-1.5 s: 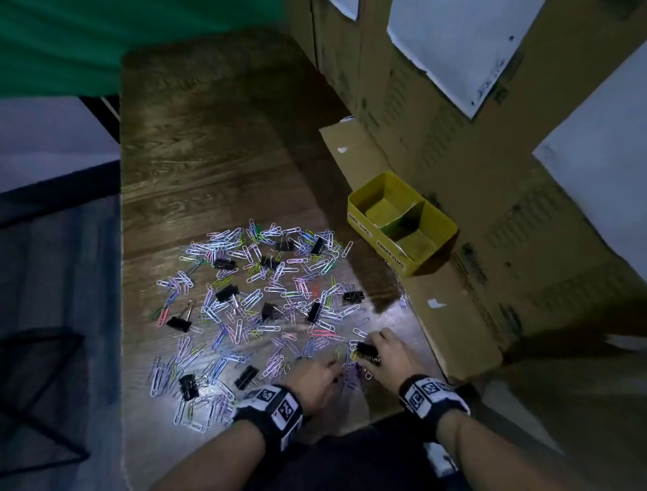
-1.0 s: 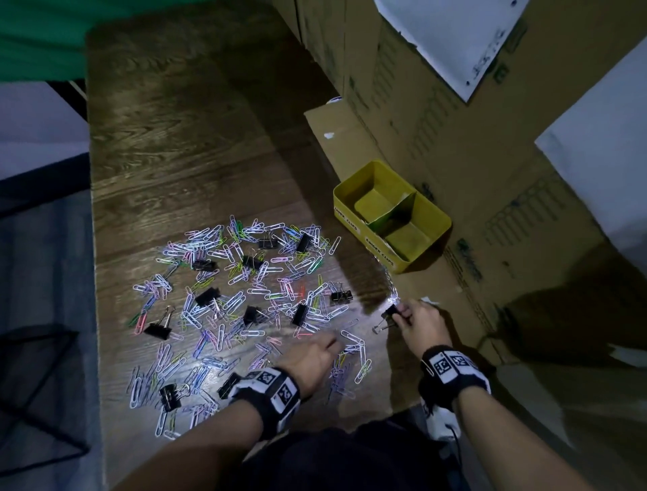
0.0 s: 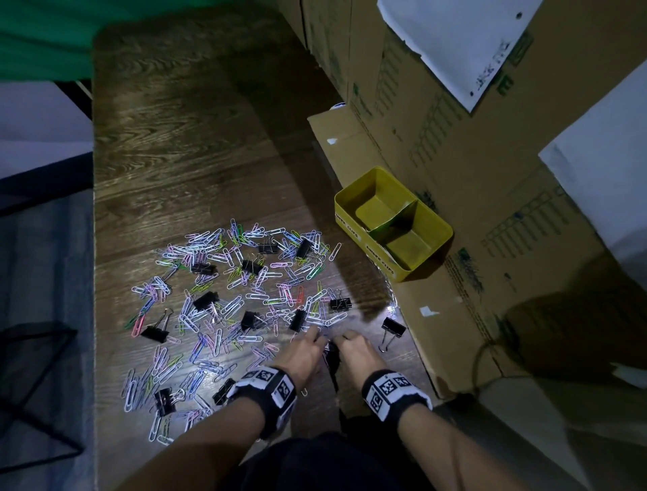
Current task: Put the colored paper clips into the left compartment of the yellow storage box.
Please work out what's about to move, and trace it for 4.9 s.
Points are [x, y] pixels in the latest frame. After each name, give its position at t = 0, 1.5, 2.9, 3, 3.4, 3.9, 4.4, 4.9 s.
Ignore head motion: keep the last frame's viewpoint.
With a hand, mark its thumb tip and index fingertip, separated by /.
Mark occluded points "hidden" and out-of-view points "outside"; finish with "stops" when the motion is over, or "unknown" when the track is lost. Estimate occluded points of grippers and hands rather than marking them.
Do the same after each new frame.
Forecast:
bunch of colored paper clips: [329, 344] [373, 193] [362, 226] [362, 226] [362, 226] [362, 226] [362, 226] hidden
bunch of colored paper clips: hidden hidden hidden hidden [309, 367] [312, 343] [354, 271] [376, 187]
left hand: [313, 359]/[324, 336] [361, 208]/[356, 203] [290, 409]/[294, 390] [294, 391]/[297, 365] [288, 375]/[303, 350] [288, 355]/[291, 352] [294, 291]/[297, 285] [359, 226]/[362, 218]
right hand: [353, 354]/[335, 334] [382, 191]/[380, 180] [303, 404]/[311, 348] [309, 399]/[309, 350] [325, 374]/[308, 356] [318, 358]/[317, 335] [347, 288]/[354, 262] [372, 195]/[383, 181]

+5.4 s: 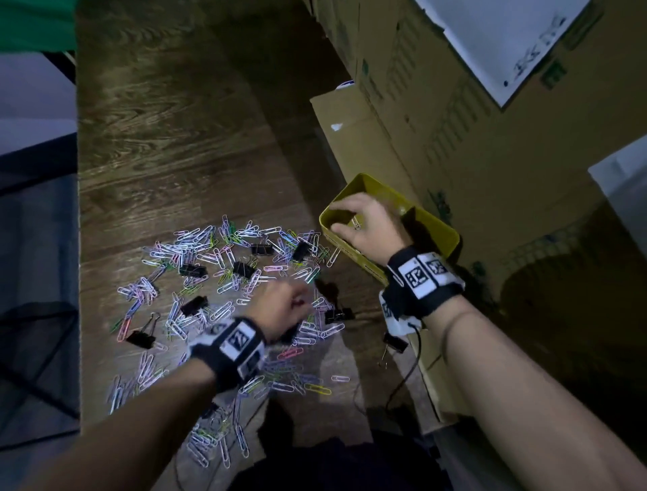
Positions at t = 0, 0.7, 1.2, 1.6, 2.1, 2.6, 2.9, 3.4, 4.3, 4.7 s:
black binder clip: [301, 251] [301, 251] [301, 251] [301, 251] [301, 251] [301, 251] [301, 251] [299, 255] [295, 263] [277, 271]
black binder clip: [290, 332] [268, 319] [253, 310] stops
bunch of colored paper clips: [373, 208] [362, 230] [362, 230] [362, 230] [362, 230] [362, 230] hidden hidden hidden hidden
bunch of colored paper clips: hidden hidden hidden [312, 355] [306, 354] [282, 307] [328, 208] [372, 202] [368, 223] [368, 223]
left hand: [312, 307]/[312, 297] [269, 325]/[274, 309] [320, 340]/[334, 314] [308, 364]/[317, 320] [294, 354]/[300, 341] [286, 314]/[287, 304] [332, 213]/[332, 201] [359, 223]/[365, 216] [295, 273]/[302, 249] [268, 262]/[290, 237]
right hand: [331, 228]/[329, 208] [376, 312]/[361, 302] [324, 376]/[335, 365] [309, 398]/[323, 329] [336, 362]/[319, 354] [334, 332]/[338, 316] [348, 287]/[350, 271] [371, 213]/[376, 200] [369, 244]/[352, 223] [346, 258]/[336, 234]

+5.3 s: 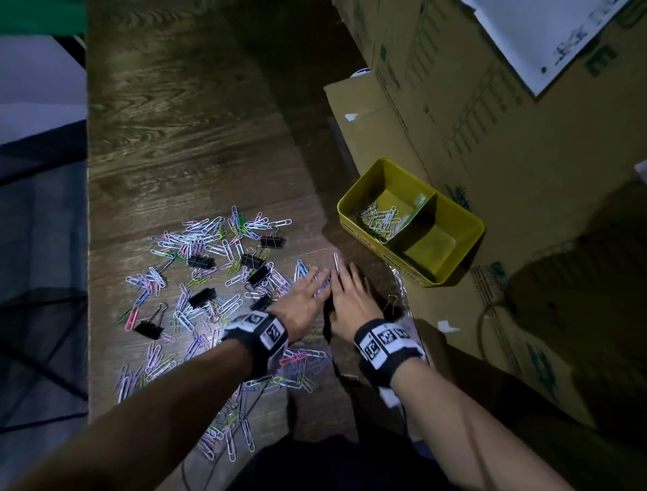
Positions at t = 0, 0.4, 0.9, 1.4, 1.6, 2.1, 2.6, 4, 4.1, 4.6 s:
bunch of colored paper clips: [315, 278] [318, 309] [320, 322] [332, 297] [350, 272] [403, 185] [374, 221] stops
left hand: [306, 304]/[333, 277] [308, 306]/[326, 272] [293, 313]/[307, 308] [292, 296]/[295, 283] [303, 254]/[314, 238] [369, 210]/[382, 200] [314, 281]/[329, 271] [298, 346]/[310, 329] [297, 341]/[312, 320] [299, 333]/[302, 324]
right hand: [334, 311]/[335, 267] [315, 327]/[332, 284] [334, 324]/[329, 311] [337, 308]/[338, 295] [353, 286]/[358, 275] [406, 197]/[414, 184] [366, 207]/[370, 186] [319, 351]/[322, 324] [323, 354]/[320, 323] [343, 354]/[325, 337]

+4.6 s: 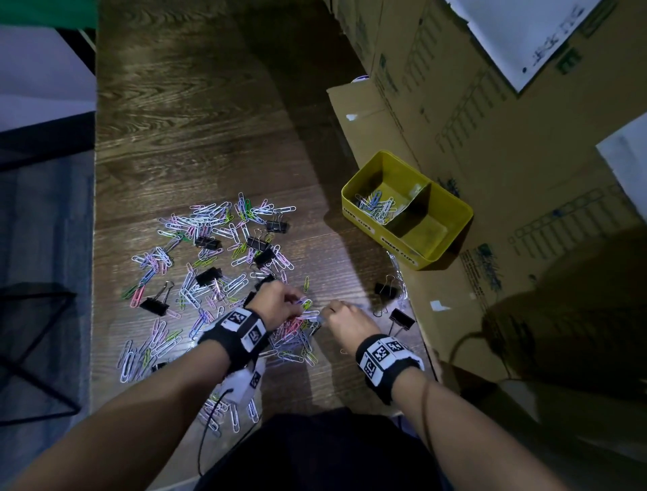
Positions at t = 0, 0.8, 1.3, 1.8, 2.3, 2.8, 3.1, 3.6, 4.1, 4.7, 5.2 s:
bunch of colored paper clips: [309, 316] [357, 181] [382, 176] [379, 191] [375, 206] hidden hidden hidden hidden hidden hidden
bunch of colored paper clips: hidden hidden hidden hidden [314, 326] [311, 330] [313, 325] [309, 317] [302, 280] [383, 215] [380, 187]
left hand: [304, 308]/[306, 301] [356, 172]/[359, 165] [370, 179]/[375, 176] [300, 291]/[314, 277] [293, 355]/[309, 332] [305, 333]/[317, 313] [306, 326]/[319, 313] [302, 315]/[306, 300] [302, 283]/[303, 272] [386, 174]/[384, 166] [349, 205]/[355, 204]
right hand: [344, 330]/[327, 315] [375, 241]/[371, 237] [396, 178]/[395, 184] [346, 221]/[341, 217] [326, 354]/[331, 330] [321, 343]/[323, 313] [335, 332]/[325, 323] [325, 334]/[330, 337] [327, 316]/[335, 317] [378, 223]/[387, 220] [382, 193]/[382, 184]

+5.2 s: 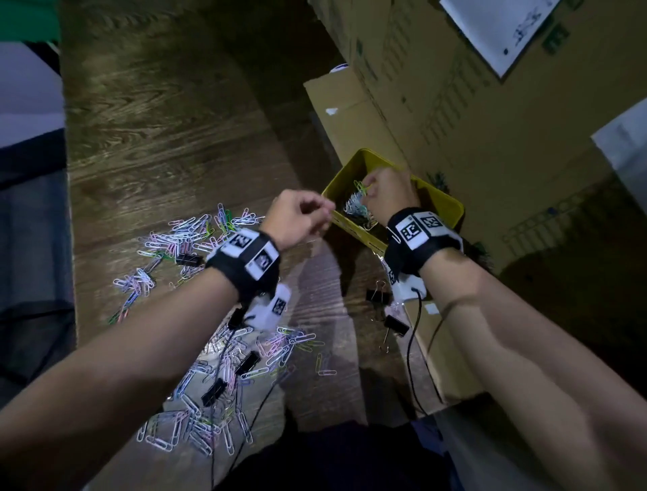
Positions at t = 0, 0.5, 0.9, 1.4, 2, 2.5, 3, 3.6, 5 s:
bunch of colored paper clips: [360, 190] [355, 212] hidden hidden hidden hidden hidden hidden hidden
bunch of colored paper clips: hidden [287, 342] [287, 342] [290, 345] [295, 340] [301, 333] [318, 275] [378, 161] [357, 207]
left hand: [328, 212]/[333, 211] [253, 371]/[261, 371] [264, 372]/[272, 366] [290, 371]/[292, 331] [279, 350]/[290, 336] [286, 341]/[285, 332] [297, 271]/[300, 258] [348, 185]/[354, 183] [284, 362]/[292, 316]
right hand: [364, 196]/[363, 185] [305, 268]/[305, 268] [309, 385]/[317, 388] [290, 378]/[303, 322] [322, 357]/[313, 349] [315, 338]/[316, 338] [335, 293]/[340, 282] [375, 171]/[378, 164] [293, 378]/[306, 317]

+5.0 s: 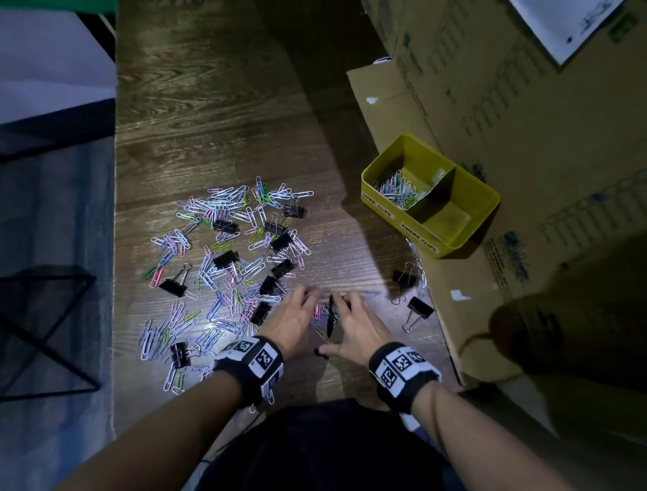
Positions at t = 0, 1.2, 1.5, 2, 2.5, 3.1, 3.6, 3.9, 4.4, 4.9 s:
bunch of colored paper clips: [321, 316] [321, 324] [322, 323] [319, 323] [322, 324] hidden hidden hidden [357, 245] [408, 169]
left hand: [311, 330]/[321, 288] [326, 348]/[319, 304] [323, 332]/[318, 306] [310, 334]/[319, 310] [312, 332]/[331, 302] [307, 333]/[318, 321] [307, 334]/[306, 341] [317, 325]/[329, 311] [355, 256]/[358, 249] [406, 177]/[403, 153]
right hand: [319, 345]/[335, 290] [329, 321]/[328, 307] [332, 322]/[329, 308] [330, 319]/[330, 310] [325, 330]/[331, 314] [340, 324]/[333, 311] [343, 341]/[340, 351] [345, 330]/[336, 326] [360, 254]/[359, 249] [407, 171]/[409, 166]

